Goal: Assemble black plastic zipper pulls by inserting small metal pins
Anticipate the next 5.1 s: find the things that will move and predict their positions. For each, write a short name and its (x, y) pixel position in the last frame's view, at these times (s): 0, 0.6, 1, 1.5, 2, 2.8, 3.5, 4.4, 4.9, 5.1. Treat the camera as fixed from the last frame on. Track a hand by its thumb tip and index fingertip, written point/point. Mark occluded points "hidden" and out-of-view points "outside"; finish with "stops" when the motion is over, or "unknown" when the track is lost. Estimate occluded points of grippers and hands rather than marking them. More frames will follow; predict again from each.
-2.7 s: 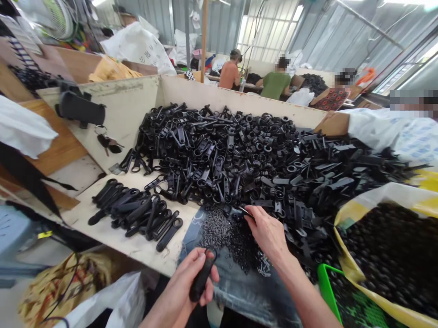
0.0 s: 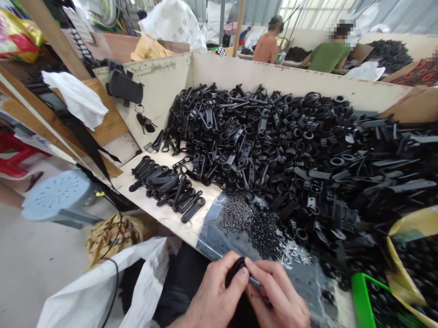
black plastic pull with ring end: (235, 272) (228, 256) (223, 262) (222, 267) (222, 274) (214, 235) (217, 236) (222, 251) (224, 266) (226, 270)
thin metal pin tool: hidden (240, 245) (240, 248) hidden hidden (241, 232) hidden hidden hidden hidden
left hand: (251, 267)/(250, 279) (231, 260)/(238, 250) (230, 271)/(231, 255) (233, 274)/(224, 253) (234, 283)/(230, 264) (226, 234)/(221, 244) (231, 234)/(231, 239) (240, 242)/(232, 251) (238, 258)/(234, 269) (242, 264)/(236, 273)
right hand: (252, 279)/(245, 264) (235, 255)/(226, 239) (234, 255)/(225, 242) (229, 263)/(221, 253) (233, 276)/(220, 259) (246, 234)/(241, 241) (238, 233)/(232, 237) (245, 245)/(238, 247) (247, 260)/(241, 263) (248, 264)/(243, 265)

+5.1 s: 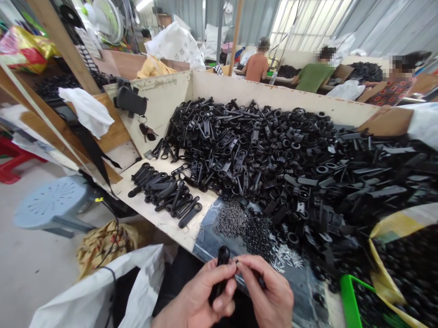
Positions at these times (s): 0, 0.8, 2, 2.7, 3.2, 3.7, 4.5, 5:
black plastic pull with ring end: (220, 270) (216, 266) (227, 270) (230, 268) (230, 266) (227, 256) (226, 252) (227, 251)
thin metal pin tool: hidden hidden (241, 272) hidden hidden hidden (233, 261) (233, 260)
left hand: (235, 264)/(230, 273) (233, 266)/(228, 276) (234, 302)/(243, 276) (233, 291)/(239, 280) (238, 274)/(238, 271) (234, 261)/(235, 260) (229, 255)/(233, 248) (230, 255)/(234, 248)
right hand: (241, 263)/(236, 264) (240, 269)/(234, 273) (243, 274)/(239, 271) (244, 271)/(235, 272) (242, 273)/(234, 273) (240, 273)/(228, 262) (251, 279)/(231, 257) (250, 279)/(230, 256)

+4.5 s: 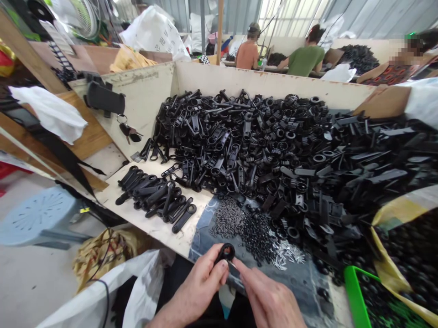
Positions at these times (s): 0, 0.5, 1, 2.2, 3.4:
black plastic pull with ring end: (224, 256) (225, 255) (223, 255) (220, 244) (222, 240)
thin metal pin tool: (232, 264) (232, 264) (230, 264) (261, 194) hidden
left hand: (227, 260)/(231, 251) (228, 260)/(232, 250) (229, 258)/(232, 256) (232, 237)/(229, 231) (232, 239)/(233, 230)
right hand: (252, 283)/(229, 260) (251, 282)/(229, 259) (249, 292)/(228, 259) (261, 198)/(265, 191) unknown

